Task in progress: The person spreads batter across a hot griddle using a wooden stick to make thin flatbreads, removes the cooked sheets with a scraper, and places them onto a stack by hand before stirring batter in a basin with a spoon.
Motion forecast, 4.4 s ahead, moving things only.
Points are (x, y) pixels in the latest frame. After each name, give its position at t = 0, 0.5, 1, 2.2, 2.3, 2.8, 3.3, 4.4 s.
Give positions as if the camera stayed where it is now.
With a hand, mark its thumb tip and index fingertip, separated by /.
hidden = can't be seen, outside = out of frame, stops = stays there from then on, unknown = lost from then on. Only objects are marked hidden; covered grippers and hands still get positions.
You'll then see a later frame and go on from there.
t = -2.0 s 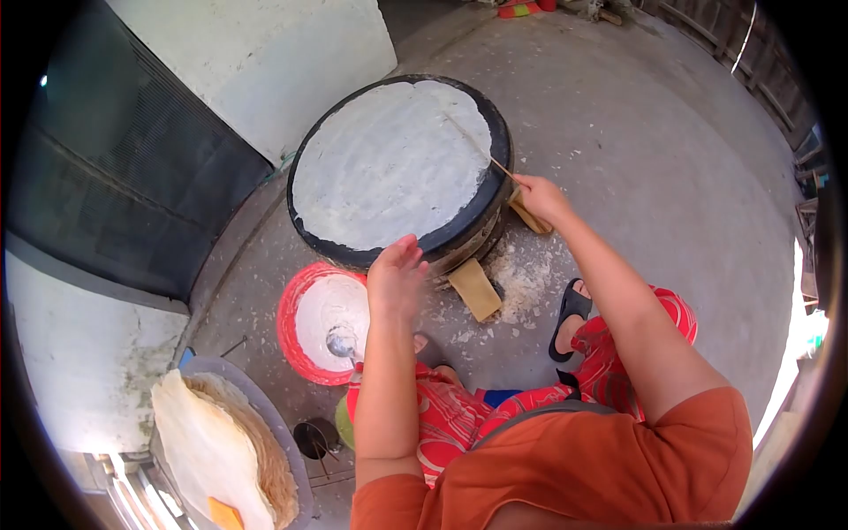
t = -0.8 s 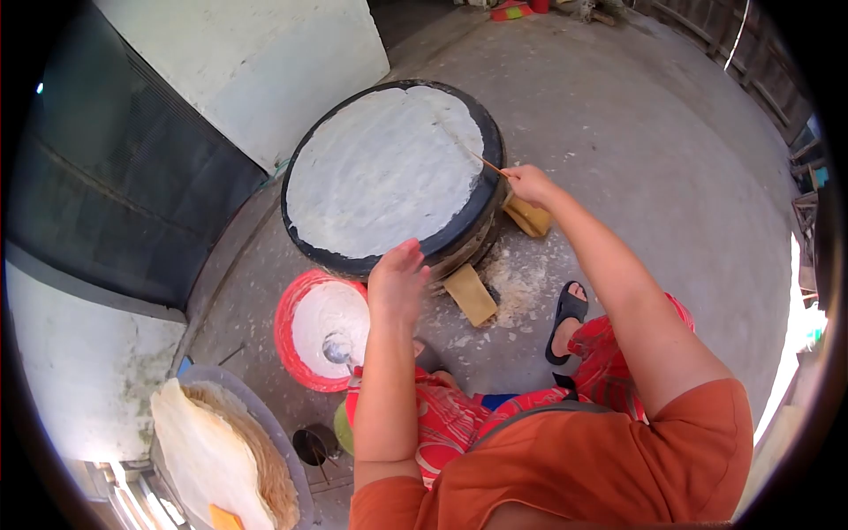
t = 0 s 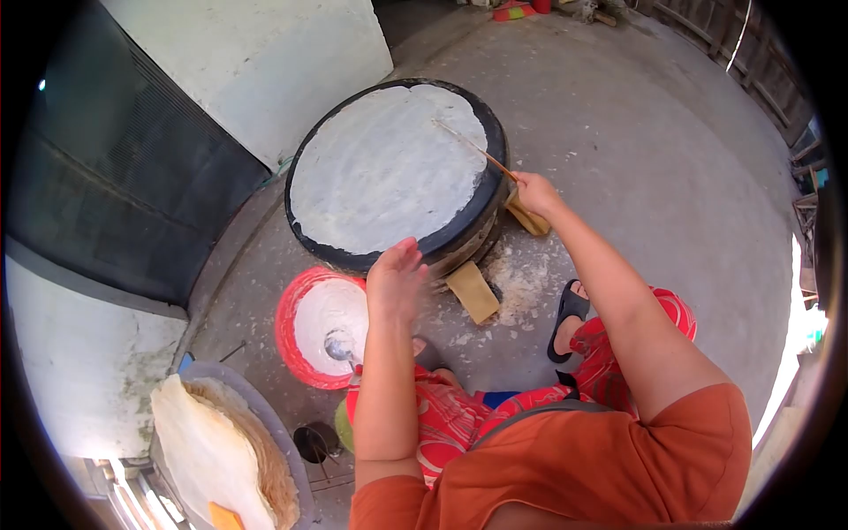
long wooden spreading stick: (490, 158) (512, 184) (425, 264) (365, 426) (364, 425) (352, 415) (369, 415) (360, 403)
left hand: (401, 246)/(410, 241) (388, 249)/(398, 242) (262, 350)/(261, 339) (385, 451)/(393, 452) (385, 452)/(393, 453) (386, 456)/(389, 456) (394, 463)/(397, 464) (380, 439)/(384, 436)
right hand: (519, 182)/(511, 173) (538, 213)/(527, 200) (496, 302)/(480, 277) (380, 412)/(382, 407) (382, 411)/(381, 407) (374, 403)/(367, 401) (383, 401)/(380, 400) (377, 398)/(395, 399)

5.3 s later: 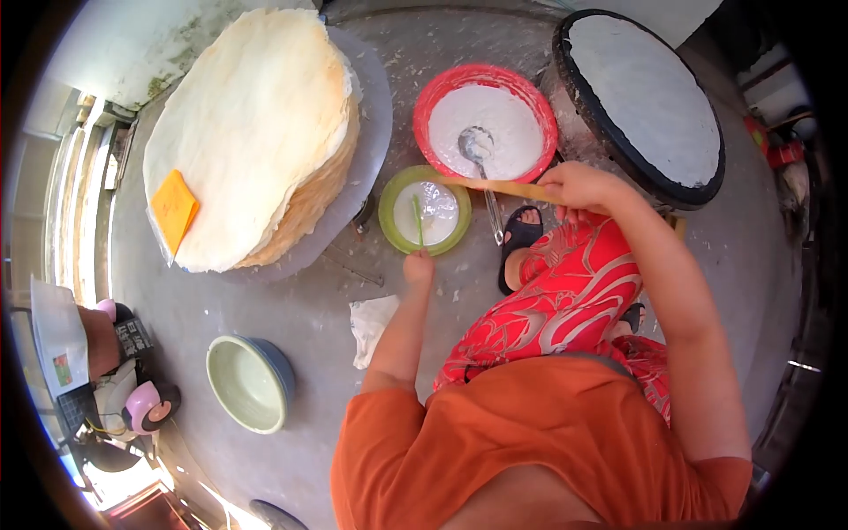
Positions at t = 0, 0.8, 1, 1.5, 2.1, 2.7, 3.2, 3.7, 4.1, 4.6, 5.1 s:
long wooden spreading stick: (498, 187) (522, 132) stops
orange scraper: (172, 212) (172, 212) (172, 202) (150, 184) (649, 185) (735, 161) (717, 95) (659, 27) (546, 19) (649, 221) (733, 193)
left hand: (423, 248)/(423, 256) (209, 213)/(186, 201) (186, 220)/(176, 217) (134, 215)/(134, 212) (674, 212)/(701, 189) (633, 191)/(614, 160) (633, 152)/(613, 130) (621, 131)/(601, 113) (621, 145)/(599, 125) (624, 184)/(603, 156) (630, 215)/(621, 190)
right hand: (551, 193)/(539, 195) (557, 200)/(555, 183) (574, 215)/(569, 212) (613, 230)/(613, 213) (688, 219)/(695, 196) (739, 165)/(748, 169) (726, 105)/(732, 97) (673, 30)/(667, 16) (577, 8)/outside (669, 208)/(667, 202) (735, 197)/(741, 203)

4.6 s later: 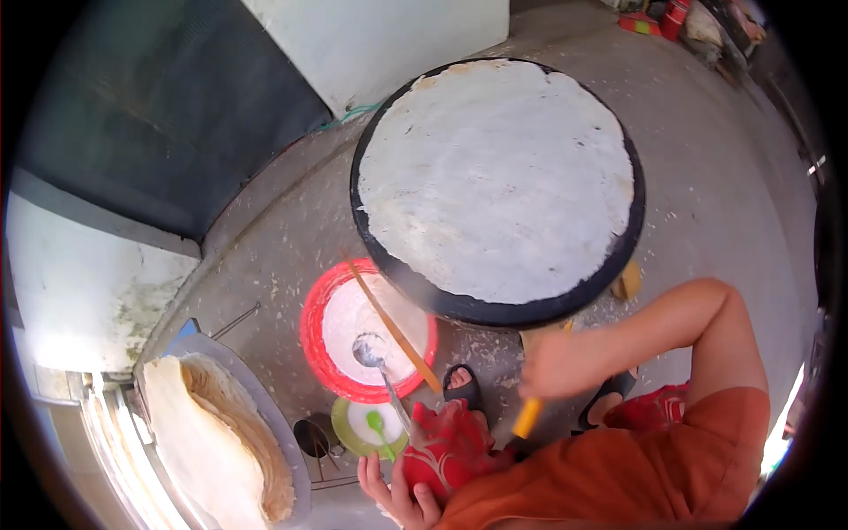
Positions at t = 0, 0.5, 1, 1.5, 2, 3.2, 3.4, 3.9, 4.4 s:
orange scraper: (533, 404) (663, 207) (549, 404) (584, 400) (581, 397) (456, 314) (334, 319) hidden (322, 491)
large thin round flatbread: (496, 182) (496, 182) (496, 182) (511, 168) (521, 136) (207, 366) (224, 361) hidden (209, 454)
left hand: (424, 483)/(399, 458) (443, 503)/(429, 481) (481, 414)/(475, 396) (504, 279)/(507, 273) (512, 230)/(510, 215) unknown
right hand: (546, 392)/(541, 385) (670, 206)/(681, 199) (560, 411)/(567, 381) (591, 403)/(596, 376) (590, 401)/(594, 372) (433, 177)/outside (235, 257)/(225, 205) unknown

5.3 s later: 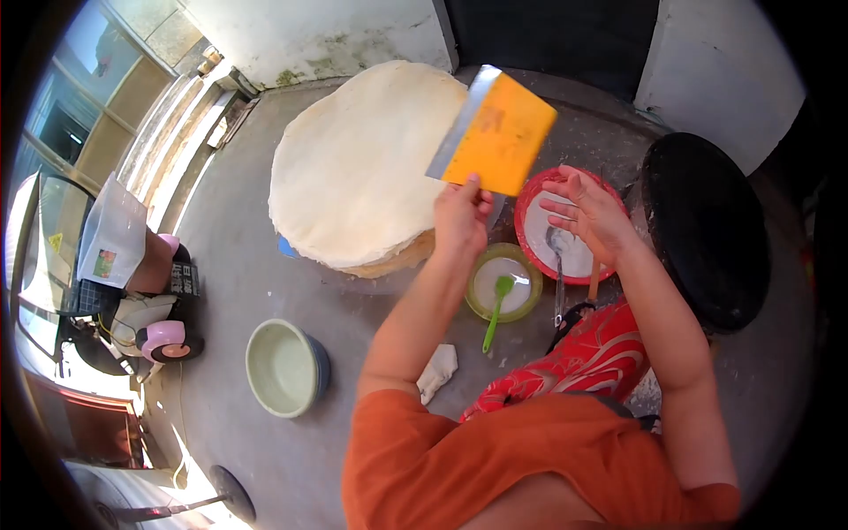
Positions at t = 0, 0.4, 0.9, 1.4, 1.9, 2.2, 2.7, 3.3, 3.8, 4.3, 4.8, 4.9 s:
long wooden spreading stick: (595, 276) (595, 276) (595, 276) (602, 239) (595, 232) (622, 224) (645, 173) (697, 277) (689, 294) stops
orange scraper: (494, 131) (438, 134) (437, 143) stops
long metal spoon: (559, 265) (559, 265) (559, 265) (559, 265) (559, 265) (559, 265) (559, 265) (573, 260) (562, 237) (567, 236) (587, 227) (585, 251)
left hand: (472, 173)/(476, 172) (423, 160)/(429, 159) (425, 209)/(405, 201) (461, 205)/(454, 187) (539, 298)/(545, 285) (544, 307)/(548, 297) (540, 309)/(535, 303) (553, 280)/(551, 277) (547, 262)/(542, 263) (552, 256)/(544, 258) (570, 254)/(567, 251) (564, 266)/(558, 263)
right hand: (572, 175)/(557, 175) (640, 235)/(633, 235) (610, 303)/(607, 309) (592, 287)/(587, 293) (576, 280)/(569, 286) (615, 283)/(610, 282) (658, 271)/(652, 267) (700, 365)/(698, 364) (690, 376)/(688, 374) stops

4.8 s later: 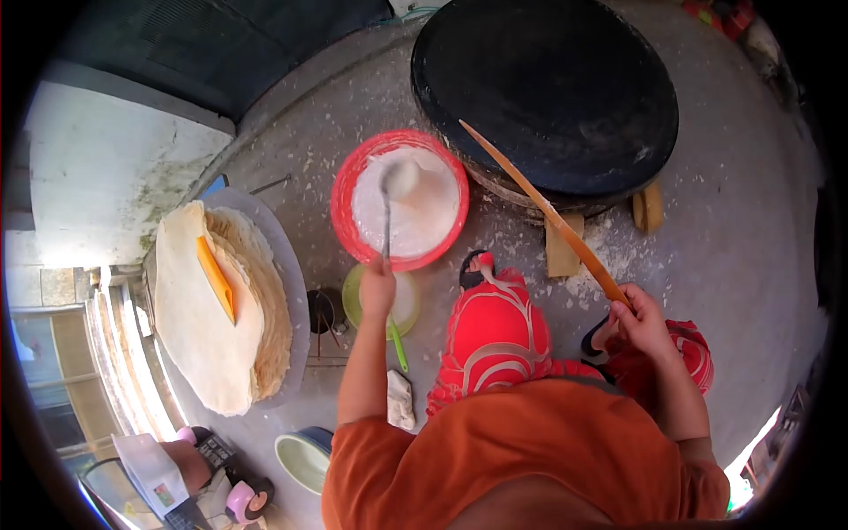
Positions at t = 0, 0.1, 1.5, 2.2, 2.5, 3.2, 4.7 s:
long wooden spreading stick: (551, 215) (550, 213) (543, 200) (559, 185) (554, 139) (515, 112) (504, 63)
long metal spoon: (387, 219) (406, 238) (330, 230) (369, 73) (429, 72) (432, 93) (402, 195)
left hand: (387, 261)/(387, 255) (393, 274)/(390, 270) (321, 296)/(339, 285) (369, 125)/(385, 120) (441, 102)/(452, 101) (458, 141)/(450, 127) (400, 229)/(415, 211)
right hand: (615, 306)/(612, 301) (616, 303)/(613, 298) (618, 300)/(611, 298) (618, 276)/(617, 252) (616, 215)/(614, 181) (579, 160)/(567, 134) (559, 101)/(543, 76)

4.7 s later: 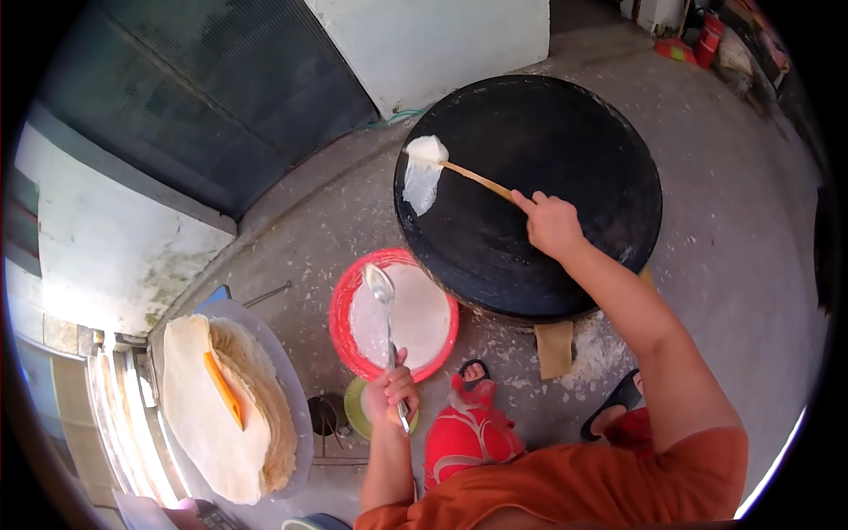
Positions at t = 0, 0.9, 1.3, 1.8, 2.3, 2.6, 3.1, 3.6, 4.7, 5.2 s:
long wooden spreading stick: (482, 182) (495, 145) (516, 136) (496, 151) (556, 129) (520, 130) (577, 142) (597, 143) (584, 150) (553, 157)
long metal spoon: (390, 331) (411, 348) (412, 347) (415, 343) (418, 342) (419, 340) (414, 342) (409, 347) stops
left hand: (388, 366)/(401, 351) (413, 377)/(423, 364) (412, 377)/(423, 365) (415, 371)/(426, 359) (414, 374)/(425, 363) (416, 372)/(427, 360) (413, 369)/(423, 359) (406, 370)/(416, 360) (412, 389)/(431, 376) (410, 391)/(431, 378)
right hand: (535, 224)/(518, 200) (541, 188)/(530, 163) (541, 177)/(536, 149) (525, 198)/(521, 168) (580, 182)/(579, 155) (543, 169)/(541, 146) (590, 193)/(595, 171) (628, 210)/(627, 190) (620, 184)/(613, 175) (578, 183)/(570, 173)

